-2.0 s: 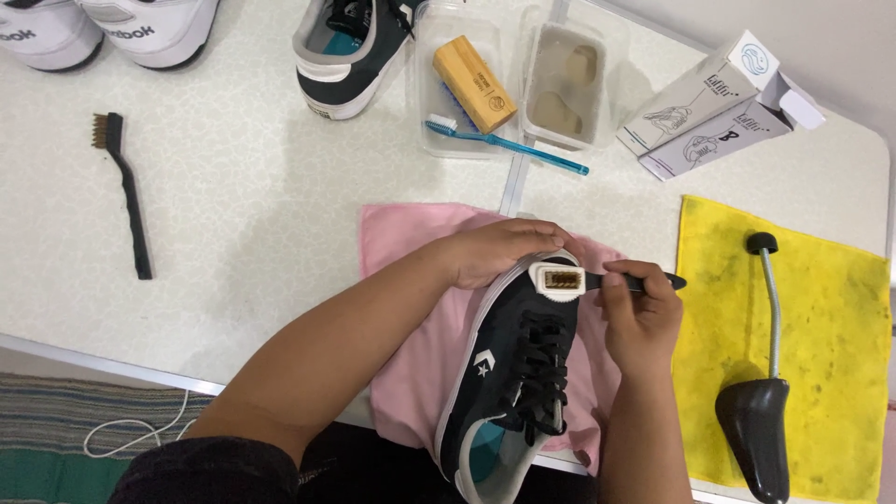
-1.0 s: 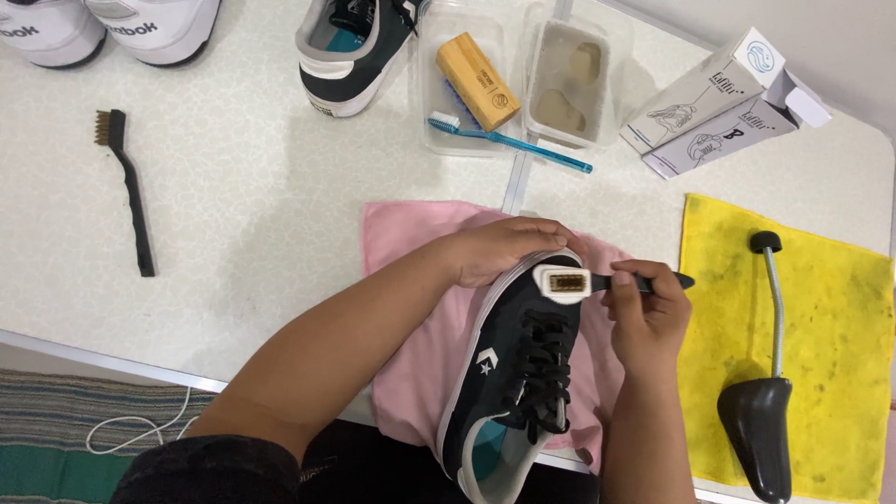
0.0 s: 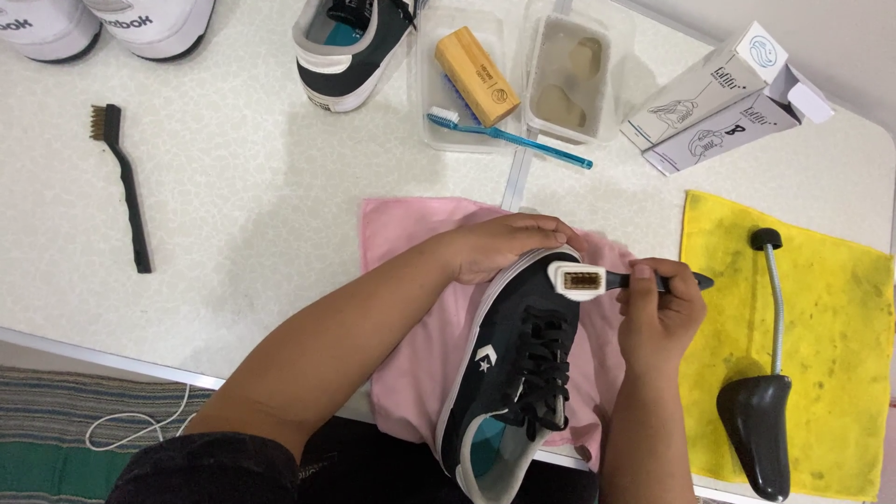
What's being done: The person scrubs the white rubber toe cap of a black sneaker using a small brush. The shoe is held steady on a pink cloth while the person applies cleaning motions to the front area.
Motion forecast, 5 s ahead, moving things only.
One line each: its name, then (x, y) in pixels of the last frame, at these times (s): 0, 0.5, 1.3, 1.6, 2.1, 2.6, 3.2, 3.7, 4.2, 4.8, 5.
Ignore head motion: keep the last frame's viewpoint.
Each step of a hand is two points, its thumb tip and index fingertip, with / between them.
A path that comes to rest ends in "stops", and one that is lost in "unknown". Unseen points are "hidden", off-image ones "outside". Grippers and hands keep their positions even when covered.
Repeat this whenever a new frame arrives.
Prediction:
black sneaker with white sole: (512, 370) (513, 369) (513, 365) (513, 367) (511, 364) (516, 353) (514, 351) (513, 352) (517, 342) (511, 344) (510, 345)
white-headed brush with black handle: (612, 280) (598, 281) (588, 283) (610, 282) (596, 279) (597, 278) (597, 275) (597, 268) (594, 266) stops
left hand: (565, 237)/(584, 244) (566, 237)/(584, 244) (569, 235)/(586, 242) (563, 235)/(579, 243) (564, 234)/(583, 241) (565, 236)/(588, 249) (564, 239)/(587, 249) (564, 252)/(583, 250) (555, 272)/(584, 248) (553, 256)/(582, 234) (561, 248)/(581, 237)
right hand: (645, 266)/(638, 265) (622, 266)/(618, 265) (609, 272)/(603, 270) (641, 269)/(629, 269) (619, 266)/(606, 265) (622, 265)/(610, 268) (619, 262)/(609, 265) (611, 255)/(657, 231) (625, 254)/(643, 236) (622, 252)/(604, 260) (616, 256)/(593, 248)

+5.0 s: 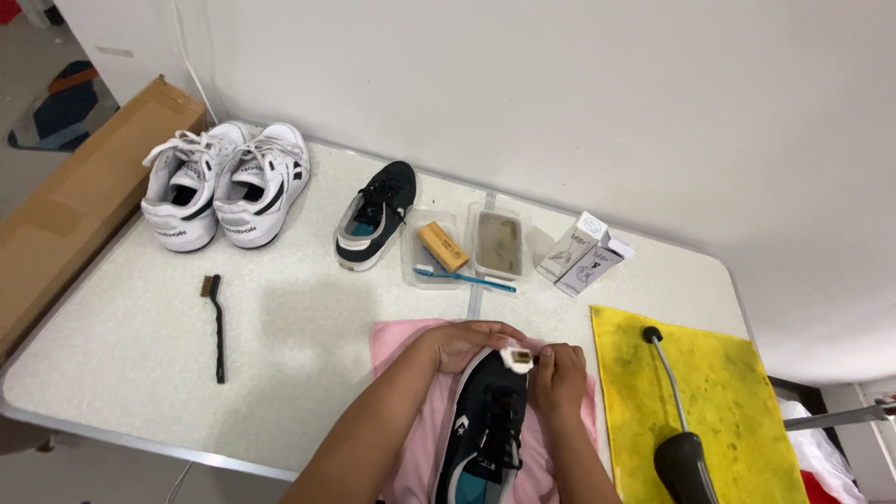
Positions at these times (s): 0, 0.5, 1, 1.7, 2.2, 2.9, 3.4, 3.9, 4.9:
black sneaker with white sole: (484, 428) (478, 430) (451, 429) (480, 418) (487, 408) (494, 400) (496, 399) (496, 401) (494, 424)
white-headed brush with black handle: (533, 358) (560, 361) (556, 370) (563, 368) (559, 380) (556, 381) (557, 385) (556, 385) (579, 359)
left hand: (509, 346)/(523, 340) (503, 332)/(516, 328) (502, 319)/(513, 325) (524, 323)/(534, 326) (528, 328)/(540, 331) (528, 329)/(539, 335) (527, 329)/(540, 332) (527, 332)/(541, 333) (534, 324)/(547, 334)
right hand: (549, 351)/(536, 350) (573, 348)/(562, 368) (567, 349)/(558, 369) (572, 347)/(558, 369) (565, 354)/(557, 378) (562, 351)/(556, 376) (562, 352)/(557, 378) (559, 351)/(554, 378) (589, 354)/(572, 367)

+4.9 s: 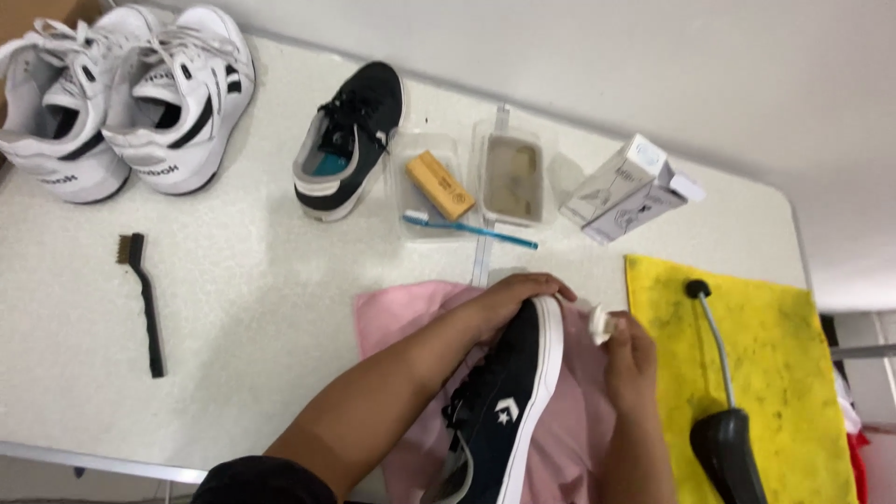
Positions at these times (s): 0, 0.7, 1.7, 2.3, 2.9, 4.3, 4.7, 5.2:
black sneaker with white sole: (504, 403) (510, 416) (511, 418) (511, 381) stops
white-headed brush with black handle: (608, 325) (582, 369) (574, 369) (574, 371) (572, 370) (572, 381) (573, 365) (573, 372)
right hand: (622, 320)/(598, 333) (579, 371)/(601, 357) (573, 379)/(591, 364) (573, 375)/(602, 364) (572, 372)/(609, 368) (570, 385)/(603, 375) (575, 368)/(607, 360) (576, 374)/(607, 368)

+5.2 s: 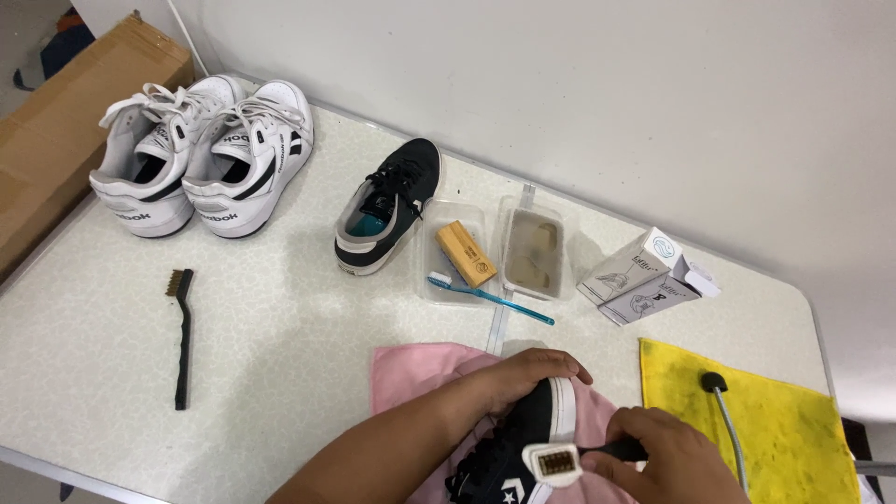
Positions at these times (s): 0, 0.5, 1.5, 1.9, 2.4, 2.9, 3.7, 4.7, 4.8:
black sneaker with white sole: (511, 459) (513, 461) (511, 457) (512, 457) (513, 457) (513, 458) (516, 446) (523, 443) (523, 444)
white-headed brush with black handle: (581, 456) (590, 437) (597, 440) (593, 443) (593, 452) (594, 439) (592, 431) (597, 428) (599, 425)
right hand: (583, 459)/(616, 456) (591, 442)/(623, 442) (599, 443)/(628, 440) (598, 445)/(625, 444) (596, 453)/(625, 448) (597, 442)/(619, 438) (595, 434)/(617, 429) (602, 430)/(622, 429) (604, 429)/(625, 426)

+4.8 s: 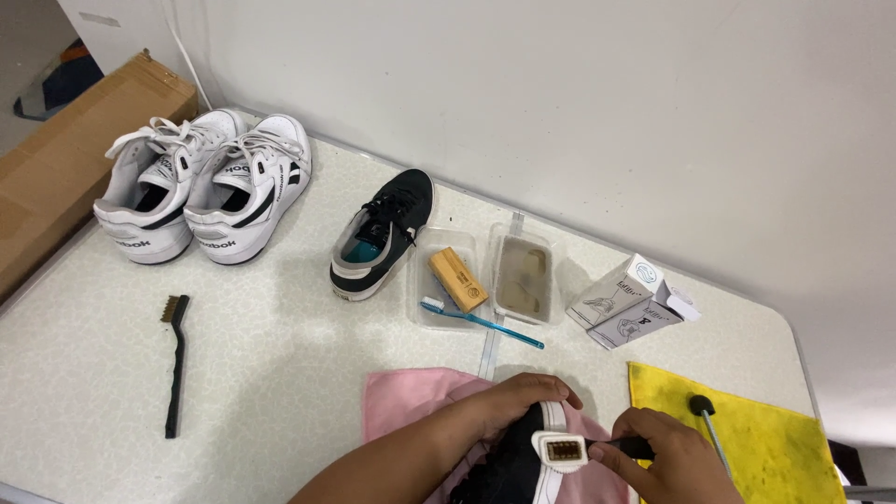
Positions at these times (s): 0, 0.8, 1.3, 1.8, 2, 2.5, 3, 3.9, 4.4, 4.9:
white-headed brush with black handle: (589, 448) (598, 448) (596, 467) (595, 468) (596, 468) (595, 476) (597, 463) (593, 465) (594, 460) (589, 456)
right hand: (594, 452)/(615, 449) (601, 449)/(623, 450) (601, 469)/(618, 470) (592, 470)/(621, 471) (591, 469)/(621, 472) (595, 482)/(617, 476) (603, 458)/(623, 463) (595, 464)/(618, 461) (599, 464)/(616, 457) (593, 460)/(609, 457)

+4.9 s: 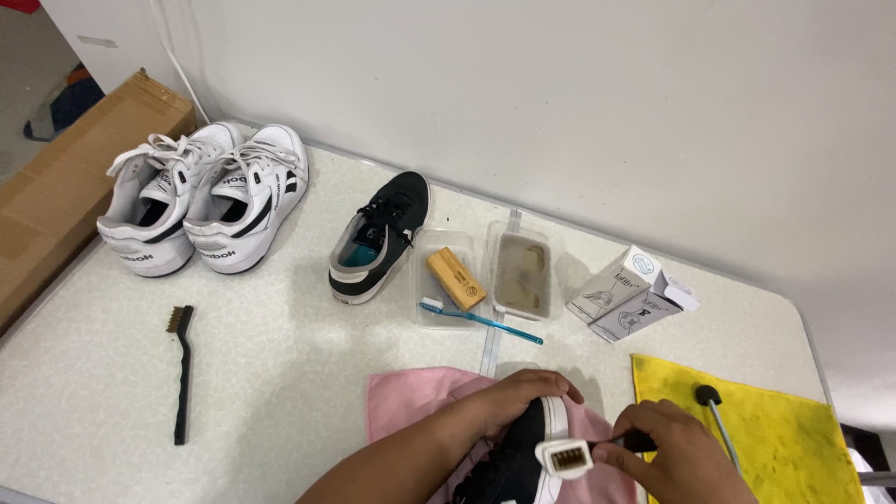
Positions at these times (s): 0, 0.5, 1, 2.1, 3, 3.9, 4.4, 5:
black sneaker with white sole: (515, 466) (520, 452) (518, 456) outside outside (517, 503) (518, 498) (517, 497)
white-headed brush with black handle: (594, 449) (592, 445) (593, 458) (600, 436) (592, 432) (595, 448) (595, 470) (596, 449)
right hand: (597, 453)/(614, 449) (596, 450)/(615, 435) (597, 460)/(614, 449) (606, 438)/(623, 435) (602, 432)/(625, 434) (602, 451)/(624, 451) (600, 475)/(622, 475) (602, 453)/(624, 460)

